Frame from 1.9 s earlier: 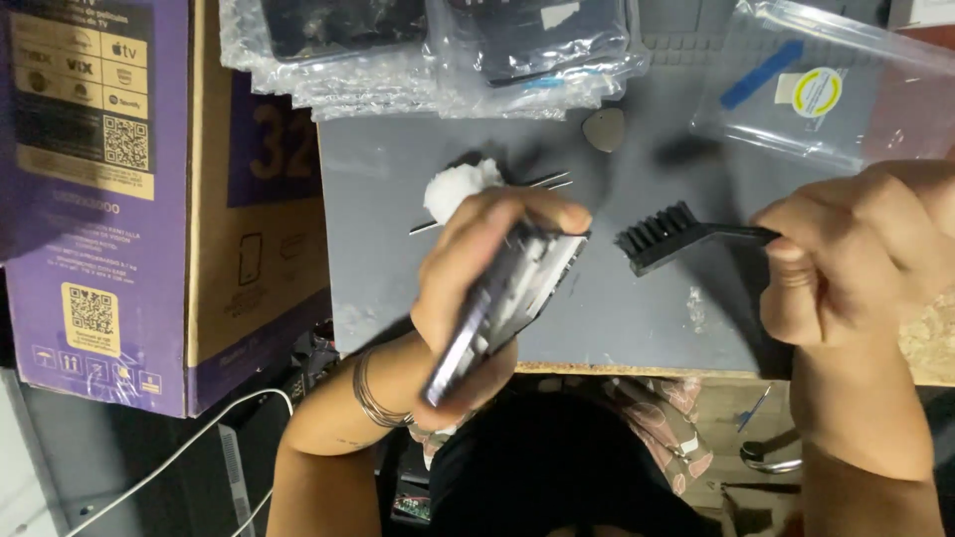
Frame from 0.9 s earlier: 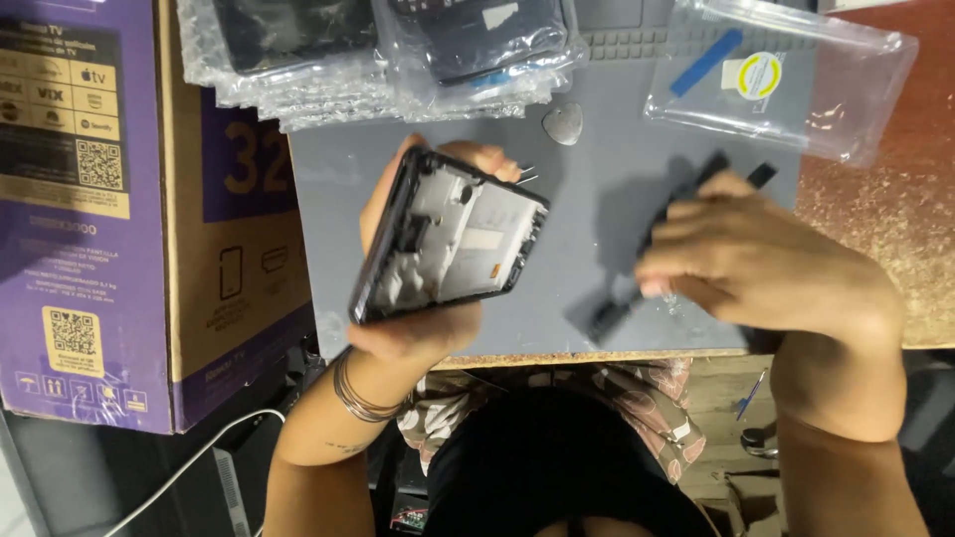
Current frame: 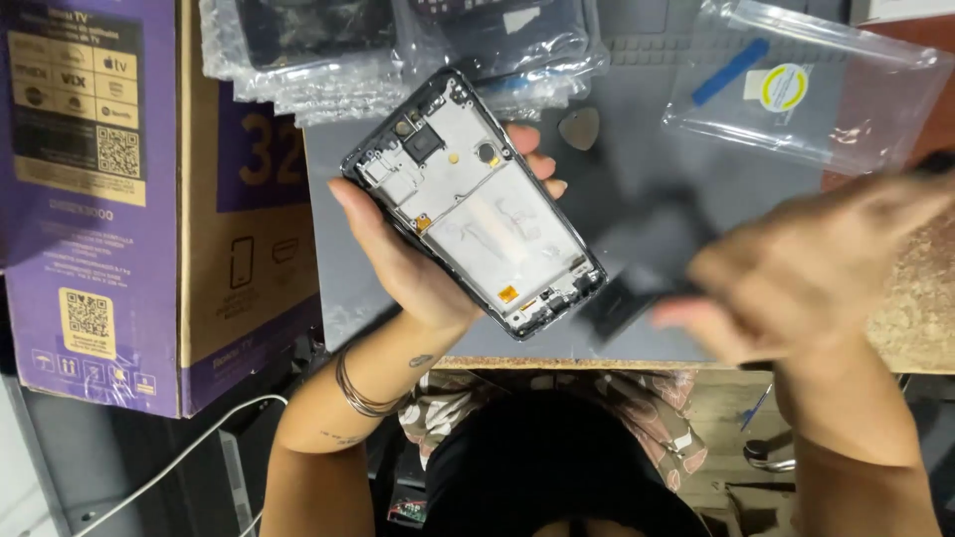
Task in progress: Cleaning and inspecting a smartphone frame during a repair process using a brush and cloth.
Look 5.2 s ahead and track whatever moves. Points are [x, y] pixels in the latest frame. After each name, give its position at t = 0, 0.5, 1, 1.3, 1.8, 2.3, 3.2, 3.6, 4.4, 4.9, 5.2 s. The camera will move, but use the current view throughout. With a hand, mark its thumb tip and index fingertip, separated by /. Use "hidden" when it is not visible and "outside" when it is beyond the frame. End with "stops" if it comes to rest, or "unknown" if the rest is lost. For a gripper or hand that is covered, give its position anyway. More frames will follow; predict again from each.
smartphone frame with black screen: [475, 206] [475, 216] [558, 191] [566, 240] [591, 278] [665, 436] [583, 238] [595, 231] [608, 226] [605, 243] [610, 224]
black cleaning brush: [761, 254] [753, 263] [676, 339] [642, 373] [713, 145] [701, 138] stops
white cotton wad: [440, 201] [440, 201] [440, 201] [440, 201] [440, 201] [440, 201] [563, 263] [568, 264] [539, 295] [662, 169] [602, 232]
left hand: [333, 188]/[496, 125] [332, 196]/[503, 138] [439, 241]/[459, 104] [581, 264]/[618, 158] [544, 299]/[668, 244] [600, 478]/[695, 427] [562, 180]/[599, 231] [583, 188]/[609, 233] [577, 168]/[643, 219] [610, 173]/[650, 209] [586, 186]/[618, 220]
right hand: [642, 325]/[695, 265] [721, 287]/[736, 247] [607, 286]/[662, 318] [610, 416]/[640, 355] [707, 144]/[714, 122] [523, 244]/[514, 201] [592, 308]/[568, 272] [594, 287]/[580, 276] [573, 317]/[553, 298] [677, 229]/[638, 206] [629, 258]/[599, 247]

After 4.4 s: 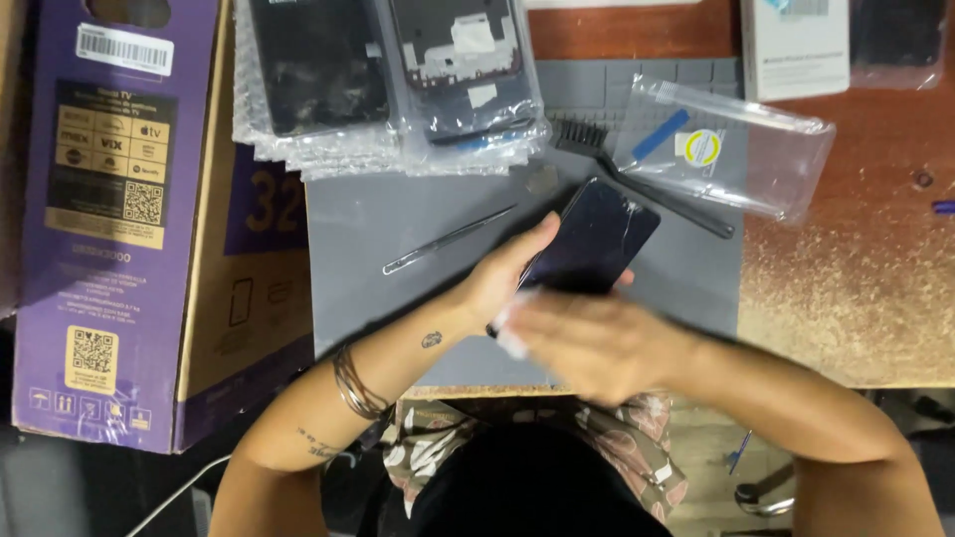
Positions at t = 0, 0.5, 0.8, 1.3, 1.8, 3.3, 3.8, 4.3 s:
white cotton wad: [518, 324] [633, 214] [590, 267] [624, 217] [548, 320] [603, 249] [551, 329] [524, 353]
left hand: [547, 217]/[606, 259] [571, 218]/[608, 249] [555, 231]/[585, 260] [565, 220]/[602, 248] [540, 230]/[584, 259] [546, 216]/[602, 248] [530, 212]/[593, 238] [535, 197]/[585, 217]
right hand: [548, 342]/[530, 327] [628, 263]/[595, 245] [592, 288]/[566, 279] [597, 258]/[583, 242] [559, 336]/[533, 321] [610, 276]/[590, 269] [573, 346]/[560, 338] [541, 352]/[528, 349]

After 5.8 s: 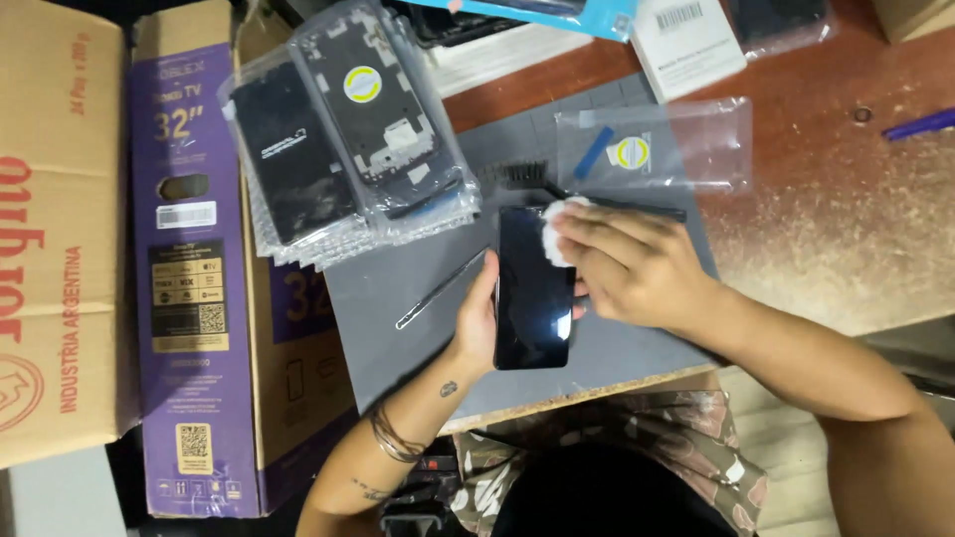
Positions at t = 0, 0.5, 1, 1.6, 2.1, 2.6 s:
white cotton wad: [566, 230] [556, 253] [559, 253] [551, 244] [519, 300] [520, 335]
left hand: [505, 258]/[562, 257] [505, 252]/[546, 266] [511, 249]/[554, 260] [529, 260]/[553, 282] [501, 250]/[536, 262] [495, 251]/[560, 256]
right hand: [558, 291]/[566, 276] [552, 273]/[562, 282] [560, 264]/[564, 270] [554, 273]/[557, 278] [528, 306]/[524, 307] [527, 361]/[517, 346]

